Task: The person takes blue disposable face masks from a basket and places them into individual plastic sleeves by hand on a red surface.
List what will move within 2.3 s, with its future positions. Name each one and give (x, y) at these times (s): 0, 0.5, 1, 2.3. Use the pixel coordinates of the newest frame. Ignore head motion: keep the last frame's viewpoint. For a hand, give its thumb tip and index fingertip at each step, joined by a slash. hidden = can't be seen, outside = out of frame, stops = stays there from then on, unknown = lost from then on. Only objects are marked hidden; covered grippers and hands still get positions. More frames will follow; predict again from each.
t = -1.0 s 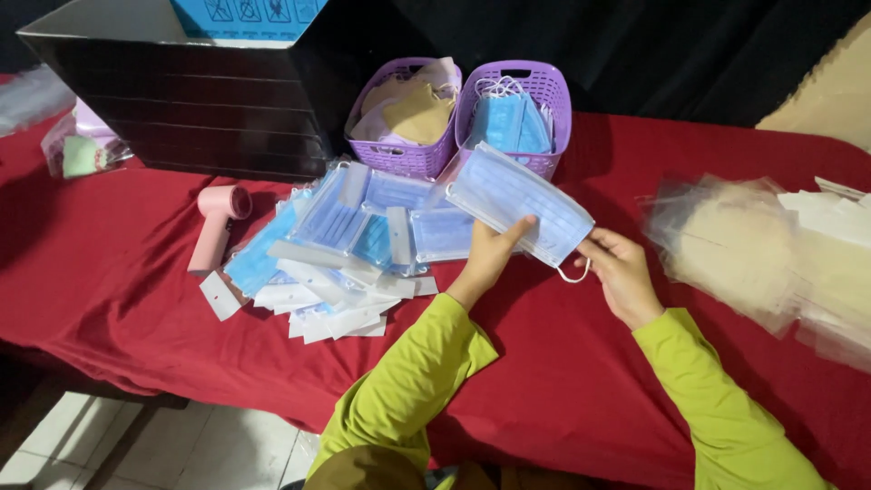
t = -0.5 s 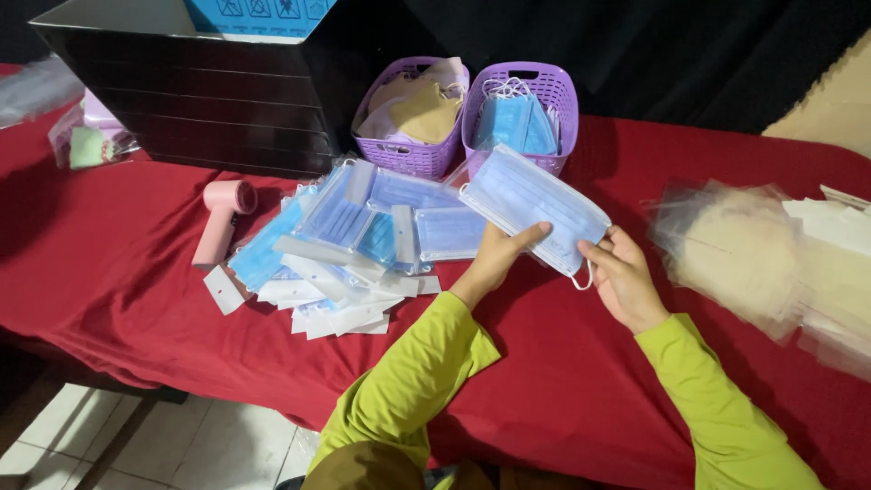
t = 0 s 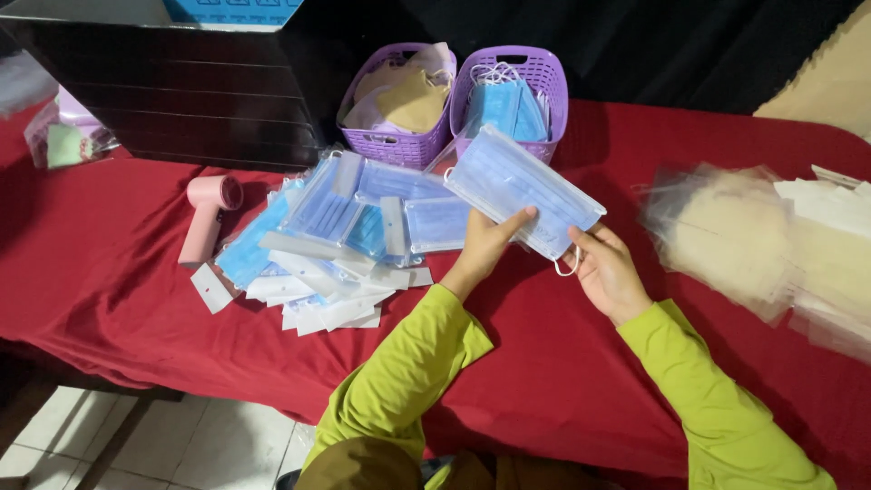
left hand: (535, 212)/(509, 182) (546, 216)/(522, 178) (548, 221)/(532, 189) (541, 217)/(518, 183)

